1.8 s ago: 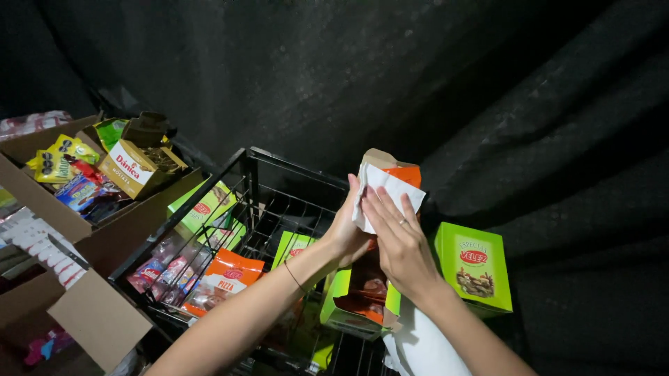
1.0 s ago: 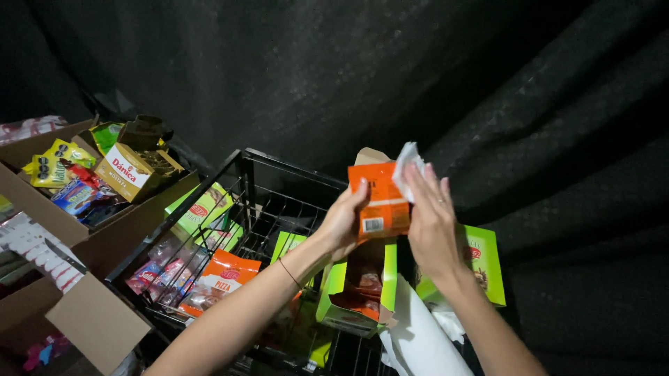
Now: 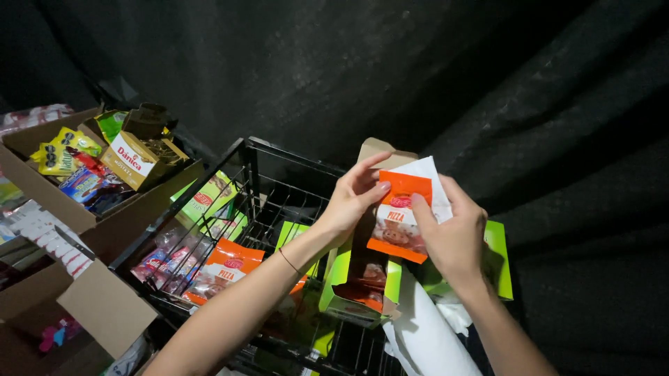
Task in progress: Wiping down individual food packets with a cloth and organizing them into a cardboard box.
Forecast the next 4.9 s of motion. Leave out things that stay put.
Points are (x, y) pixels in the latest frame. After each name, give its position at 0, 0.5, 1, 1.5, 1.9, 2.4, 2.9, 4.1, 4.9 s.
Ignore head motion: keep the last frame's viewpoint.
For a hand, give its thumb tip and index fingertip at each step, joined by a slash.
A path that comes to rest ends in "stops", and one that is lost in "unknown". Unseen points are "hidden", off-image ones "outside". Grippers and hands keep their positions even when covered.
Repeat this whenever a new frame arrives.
white paper towel: (426, 183) (411, 215) (405, 243) (422, 200) (420, 197) (412, 196) (412, 215) (368, 222) (422, 176)
orange pizza seasoning packet: (401, 216) (387, 248) (371, 263) stops
orange pizza seasoning packet: (286, 303) (286, 303) (286, 303) (286, 303) (287, 302) (295, 292) (399, 197) (341, 168) (346, 179)
left hand: (387, 186)/(390, 155) (373, 172)/(376, 161) (373, 173)/(376, 164) (359, 162)/(357, 160) (293, 309)/(304, 263) (299, 265)/(304, 253) (381, 159)/(377, 140) (336, 155)/(370, 161) (345, 160)/(372, 163)
right hand: (416, 195)/(424, 176) (399, 226)/(402, 204) (398, 218)/(402, 209) (440, 180)/(451, 153) (441, 179)/(445, 157) (434, 180)/(433, 159) (416, 192)/(407, 180) (373, 227)/(363, 220) (438, 198)/(428, 165)

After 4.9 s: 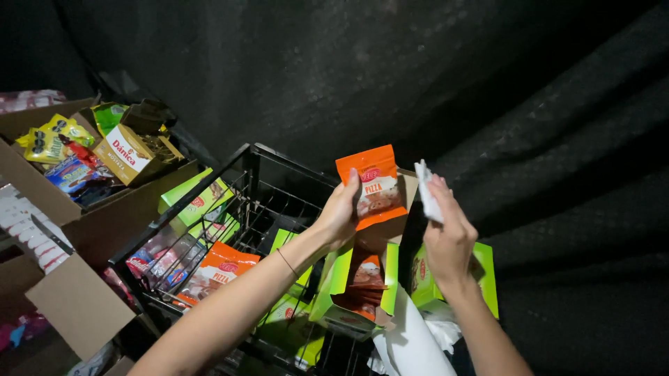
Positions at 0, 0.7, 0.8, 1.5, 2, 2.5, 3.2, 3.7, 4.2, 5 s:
white paper towel: (428, 192) (400, 202) (405, 200) (411, 195) (379, 212) (391, 207) (414, 234) (419, 219) (383, 213) (423, 194)
orange pizza seasoning packet: (372, 187) (385, 184) (379, 194) (380, 217) (373, 183) (383, 187) (393, 186) (368, 175) (382, 170) (381, 190)
left hand: (353, 171)/(378, 175) (358, 175)/(388, 183) (360, 176)/(391, 182) (375, 188)/(397, 195) (342, 170)/(369, 164) (357, 168)/(390, 172) (387, 200)/(393, 194) (359, 173)/(376, 168) (363, 174)/(387, 186) (364, 179)/(387, 177)
right hand: (440, 214)/(435, 182) (395, 229)/(380, 193) (403, 227)/(388, 188) (410, 225)/(400, 183) (366, 243)/(366, 202) (403, 227)/(393, 195) (408, 211)/(410, 204) (421, 205)/(425, 199) (381, 241)/(358, 216) (434, 218)/(425, 177)

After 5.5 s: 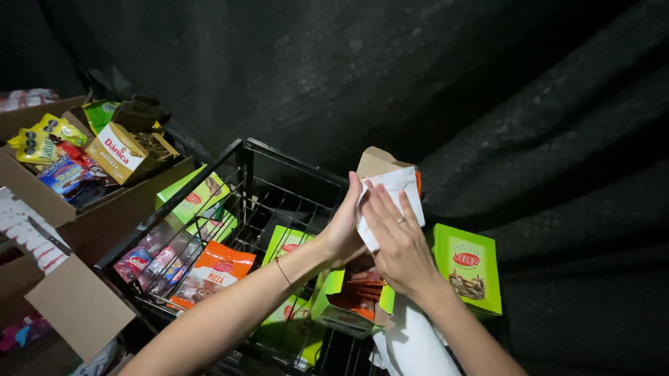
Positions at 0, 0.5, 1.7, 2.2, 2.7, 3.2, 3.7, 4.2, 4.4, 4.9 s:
white paper towel: (392, 202) (407, 195) (431, 233) (405, 288) (428, 249) (429, 246) (425, 244) (423, 248) stops
orange pizza seasoning packet: (417, 184) (367, 198) (396, 210) (368, 273) (360, 299) (364, 293) (367, 283) stops
orange pizza seasoning packet: (213, 276) (213, 276) (213, 276) (213, 276) (213, 276) (213, 276) (213, 276) (234, 281) (236, 282) (269, 241)
left hand: (352, 173)/(396, 182) (362, 181)/(393, 179) (379, 199)/(380, 169) (387, 211)/(390, 201) (364, 308)/(383, 283) (382, 277)/(386, 260) (263, 266)/(254, 226) (242, 275)/(230, 238) (239, 254)/(239, 241) (278, 246)/(267, 220)
right hand: (382, 240)/(367, 200) (366, 226)/(388, 179) (414, 209)/(423, 188) (372, 269)/(383, 257) (410, 220)/(418, 217) (411, 212)/(418, 209) (410, 212)/(416, 208) (408, 219)/(412, 215) (407, 219)/(411, 213) (406, 219)/(411, 209)

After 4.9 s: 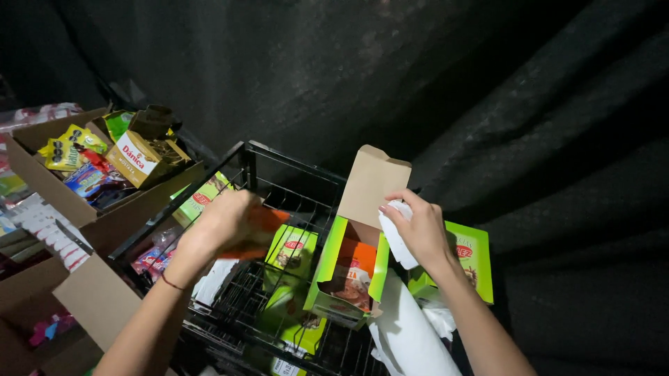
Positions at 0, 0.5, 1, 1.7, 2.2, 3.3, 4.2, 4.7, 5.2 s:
white paper towel: (397, 233) (395, 219) (400, 205) (364, 213) (408, 188) (379, 192) (372, 197) (382, 189) (390, 179)
orange pizza seasoning packet: (254, 232) (360, 193) (348, 180) (328, 166) (335, 176) (339, 177) (343, 172) (340, 212) (344, 199)
left hand: (265, 238)/(255, 214) (365, 172)/(361, 159) (343, 165)/(364, 167) (327, 157)/(356, 166) (335, 163)/(359, 163) (320, 158)/(369, 171) (324, 162)/(373, 170) (339, 169)/(375, 182) (329, 164)/(368, 167)
right hand: (383, 208)/(389, 198) (384, 201)/(387, 185) (399, 187)/(405, 176) (349, 237)/(330, 221) (406, 197)/(397, 175) (380, 221)/(349, 187) (366, 233)/(339, 194) (378, 224)/(355, 179) (400, 207)/(387, 162)

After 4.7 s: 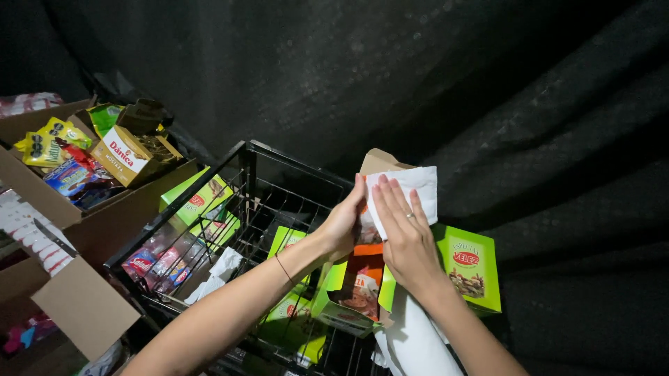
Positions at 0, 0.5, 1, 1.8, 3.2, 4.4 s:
white paper towel: (406, 197) (413, 187) (379, 212) (419, 221) (426, 200) (403, 195)
orange pizza seasoning packet: (368, 221) (376, 209) (373, 181) (387, 192) (362, 181) (374, 195)
left hand: (359, 174)/(393, 188) (350, 169)/(388, 173) (341, 165)/(377, 150) (383, 191)/(393, 186) (349, 167)/(379, 165) (345, 166)/(390, 171)
right hand: (398, 233)/(379, 186) (421, 216)/(410, 170) (349, 242)/(375, 191) (409, 203)/(413, 193) (419, 211)/(407, 195) (416, 227)/(385, 182)

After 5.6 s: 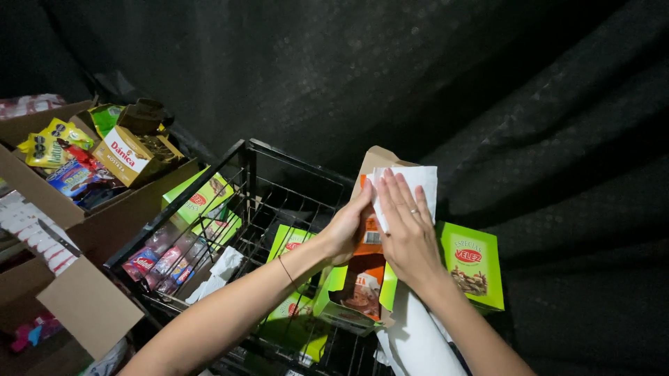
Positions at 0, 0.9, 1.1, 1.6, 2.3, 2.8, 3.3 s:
white paper towel: (406, 193) (380, 205) (386, 213) (430, 214) (409, 267) (404, 291) (470, 220)
orange pizza seasoning packet: (369, 219) (370, 196) (376, 196) (401, 239) (370, 268) (362, 278) (366, 272)
green cardboard box with flip lid: (355, 289) (355, 289) (355, 289) (355, 289) (355, 289) (357, 284) (359, 276)
left hand: (368, 182)/(393, 186) (348, 166)/(377, 150) (368, 175)/(385, 155) (381, 195)/(384, 166) (369, 189)/(357, 161) (370, 185)/(359, 162) (331, 155)/(376, 175)
right hand: (383, 220)/(382, 181) (378, 220)/(376, 186) (364, 229)/(382, 183) (410, 208)/(417, 188) (378, 246)/(394, 235) (376, 287)/(378, 272) (521, 195)/(482, 202)

